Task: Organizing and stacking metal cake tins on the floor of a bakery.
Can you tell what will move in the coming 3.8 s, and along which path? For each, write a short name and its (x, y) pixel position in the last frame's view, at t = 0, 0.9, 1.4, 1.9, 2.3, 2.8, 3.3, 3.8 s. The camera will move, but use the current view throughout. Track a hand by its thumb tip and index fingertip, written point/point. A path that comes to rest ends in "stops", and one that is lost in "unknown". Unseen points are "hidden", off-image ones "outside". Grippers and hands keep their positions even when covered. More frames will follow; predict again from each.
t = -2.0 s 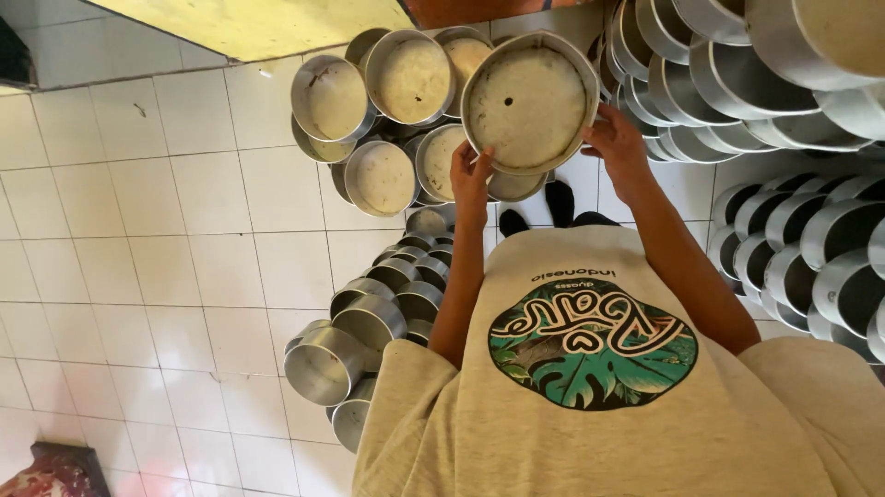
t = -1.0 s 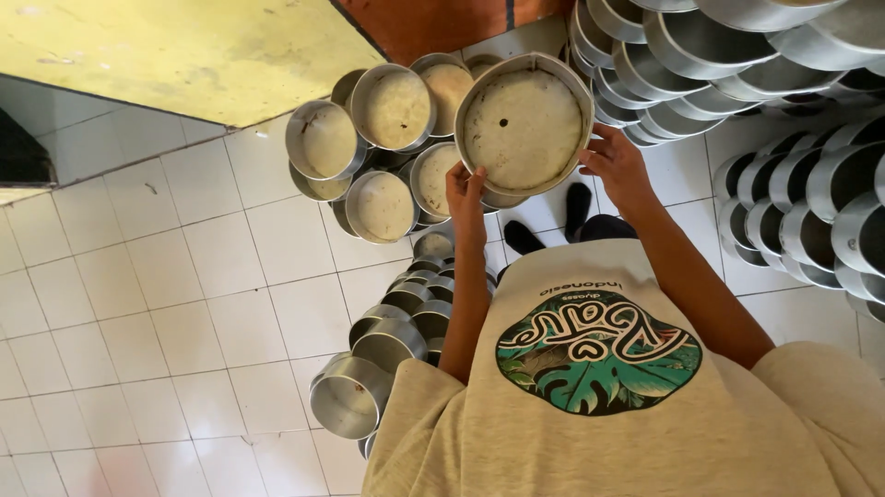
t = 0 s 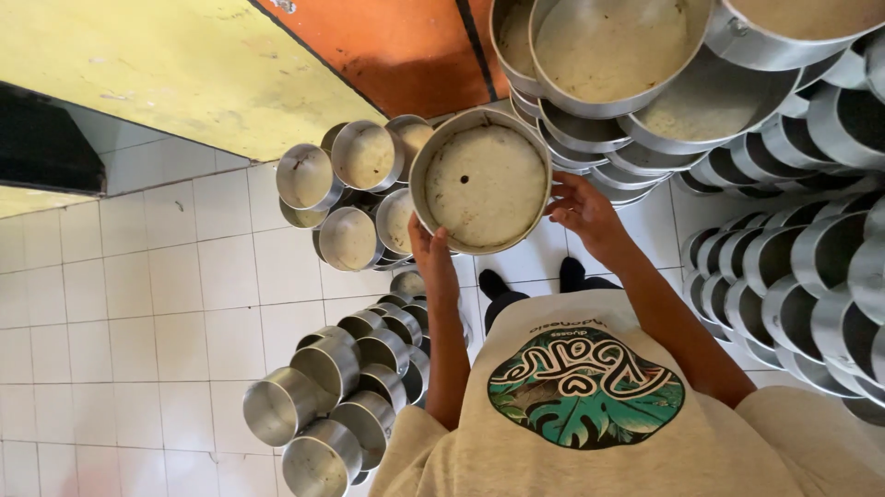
round metal cake tin with a dark round spot: (481, 181) (506, 142) (606, 102) (704, 31) outside outside outside outside
left hand: (442, 230)/(425, 206) (448, 211)/(432, 168) (519, 166)/(506, 116) (595, 114)/(576, 68) (617, 20)/outside outside outside outside
right hand: (555, 213)/(551, 176) (608, 204)/(606, 139) (696, 190)/(713, 127) (791, 116)/(819, 54) (826, 4)/outside outside outside outside

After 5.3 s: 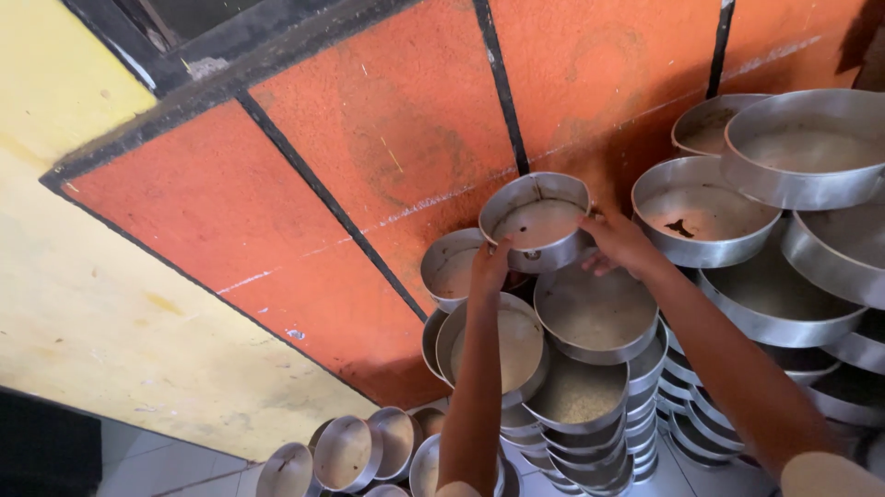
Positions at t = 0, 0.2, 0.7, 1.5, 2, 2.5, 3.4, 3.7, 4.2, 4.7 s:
round metal cake tin with a dark round spot: (535, 221) (516, 221) (481, 226) (480, 235) (482, 233) (483, 236) (476, 257) (476, 257) (476, 257) hidden
left hand: (507, 235)/(506, 235) (492, 236)/(491, 239) (466, 244)/(459, 250) (463, 250)/(464, 268) (452, 246)/(440, 254) (454, 249)/(448, 246) (391, 453)/(394, 404) outside/(381, 480) outside outside
right hand: (580, 218)/(583, 211) (560, 217)/(560, 209) (521, 218)/(518, 221) (518, 220)/(516, 227) (527, 217)/(528, 221) (537, 245)/(533, 222) (627, 403)/(610, 400) (569, 441)/(556, 436) outside outside

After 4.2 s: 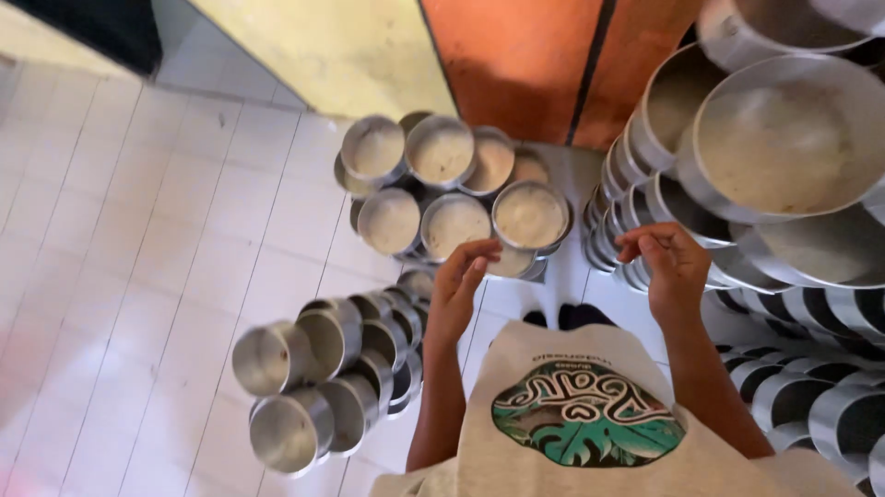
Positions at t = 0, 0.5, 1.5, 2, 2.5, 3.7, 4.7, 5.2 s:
round metal cake tin with a small brown fleck: (441, 150) (441, 150) (441, 150) (441, 150) (441, 150) (456, 184) (547, 213) (550, 237)
left hand: (484, 263)/(496, 249) (515, 306)/(510, 279) (532, 280)/(525, 260) (412, 227)/(426, 224) (420, 203)/(426, 207) (438, 214)/(436, 212) (516, 244)/(504, 237) (521, 266)/(509, 261)
right hand: (645, 238)/(634, 238) (594, 257)/(589, 260) (563, 254)/(557, 248) (502, 198)/(500, 204) (481, 187)/(488, 185) (490, 210)/(498, 198) (584, 243)/(591, 227) (589, 261)/(593, 244)

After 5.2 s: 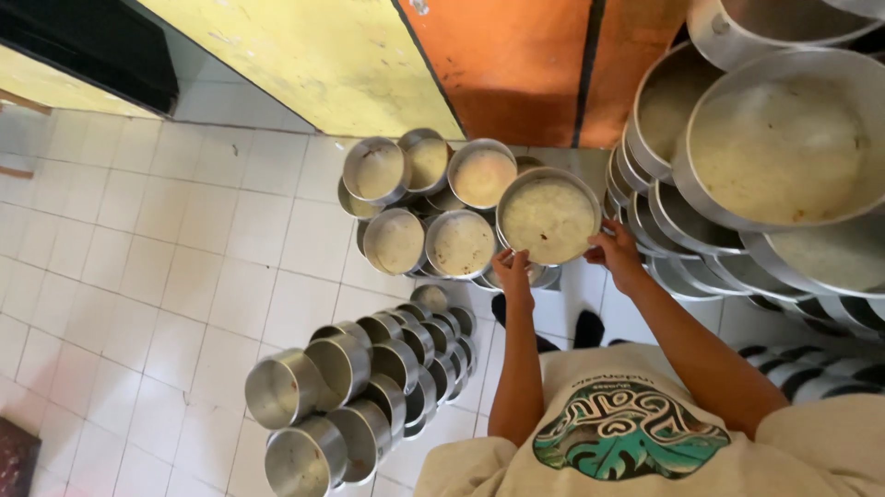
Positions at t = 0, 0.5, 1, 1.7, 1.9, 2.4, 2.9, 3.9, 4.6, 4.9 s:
round metal cake tin with a small brown fleck: (549, 217) (537, 222) (522, 209) (521, 198) (518, 191) (536, 169) (585, 164) (841, 143) outside outside
left hand: (524, 249)/(512, 247) (512, 254)/(500, 252) (498, 248)/(483, 242) (500, 248)/(469, 216) (497, 241)/(465, 213) (507, 224)/(474, 193) (536, 226)/(508, 183) (721, 195)/(696, 145) (875, 126)/(856, 70) outside
right hand: (591, 238)/(595, 222) (581, 244)/(586, 226) (571, 233)/(575, 212) (577, 223)/(584, 192) (577, 214)/(583, 184) (600, 197)/(607, 158) (664, 215)/(674, 164) outside outside outside

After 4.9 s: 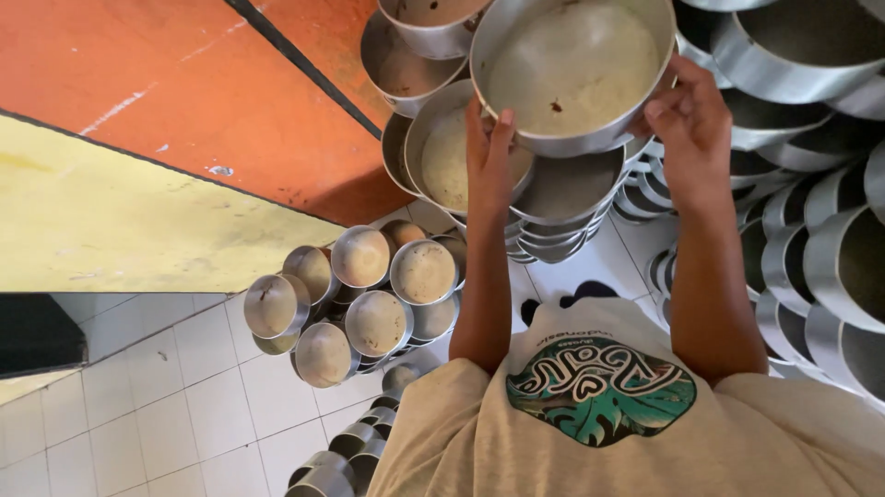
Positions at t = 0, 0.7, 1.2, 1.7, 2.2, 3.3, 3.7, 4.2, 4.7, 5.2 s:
round metal cake tin with a small brown fleck: (573, 64) (576, 18) (579, 1) outside outside outside stops
left hand: (504, 116)/(485, 85) (508, 68)/(492, 47) (510, 52)/(496, 29) (510, 45)/(493, 26) (515, 41)/(496, 22) (521, 40)/(510, 28) (521, 39)/(508, 28) (518, 43)/(511, 28) stops
right hand: (654, 107)/(665, 66) (655, 60)/(664, 21) (641, 55)/(658, 3) (628, 57)/(655, 6) (628, 54)/(650, 6) (628, 53)/(654, 13) (628, 55)/(657, 10) (626, 60)/(663, 6) (628, 55)/(667, 1) (630, 51)/outside

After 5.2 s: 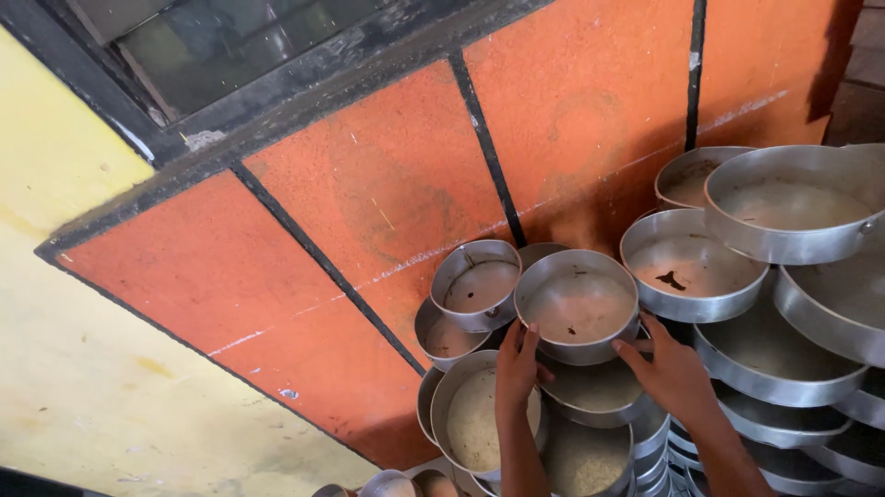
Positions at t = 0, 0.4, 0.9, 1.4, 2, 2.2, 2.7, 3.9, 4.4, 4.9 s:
left hand: (531, 325)/(532, 315) (535, 325)/(536, 315) (534, 327)/(536, 320) (518, 326)/(510, 322) (495, 357)/(486, 351) (476, 379)/(465, 372) (423, 444)/(412, 432) outside outside outside
right hand: (618, 344)/(645, 307) (623, 345)/(651, 309) (621, 347)/(651, 312) (635, 346)/(645, 326) (603, 383)/(599, 368) (588, 391)/(583, 379) (550, 423)/(541, 413) outside outside outside

